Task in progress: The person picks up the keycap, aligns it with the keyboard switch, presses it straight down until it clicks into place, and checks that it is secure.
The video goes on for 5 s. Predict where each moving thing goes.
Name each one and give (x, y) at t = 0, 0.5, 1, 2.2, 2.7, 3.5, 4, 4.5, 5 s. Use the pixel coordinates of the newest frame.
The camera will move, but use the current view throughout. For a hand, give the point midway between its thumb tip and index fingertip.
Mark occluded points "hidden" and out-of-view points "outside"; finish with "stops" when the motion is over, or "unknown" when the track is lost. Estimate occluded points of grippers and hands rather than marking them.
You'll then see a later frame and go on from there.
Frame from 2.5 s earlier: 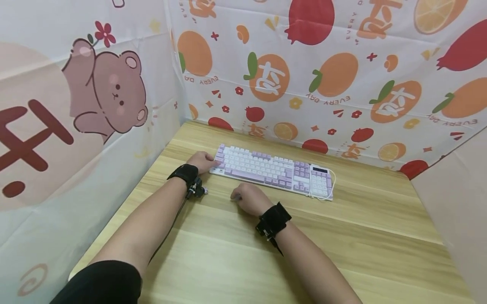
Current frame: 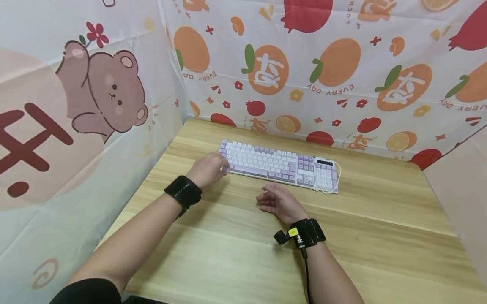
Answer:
small purple keycap: (207, 187) (207, 187) (207, 187) hidden hidden (212, 183) (240, 180) (254, 185) (263, 184)
left hand: (213, 171) (210, 164) (208, 166) (211, 166) (214, 167) (200, 185) (232, 182) (247, 185) (255, 187)
right hand: (251, 189) (250, 191) (243, 195) (242, 198) (242, 196) (243, 197) (243, 196) (244, 190) (252, 186)

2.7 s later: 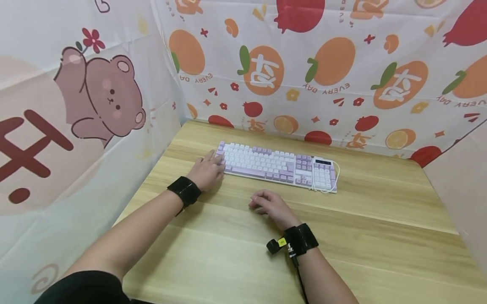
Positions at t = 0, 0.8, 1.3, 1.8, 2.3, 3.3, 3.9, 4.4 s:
small purple keycap: hidden (210, 185) (237, 181) (250, 186) (259, 185) (212, 165) (215, 163) (215, 163)
left hand: (212, 169) (197, 187) (229, 184) (243, 187) (251, 188) (201, 164) stops
right hand: (240, 197) (240, 198) (241, 197) (240, 191) (248, 187) (245, 192) stops

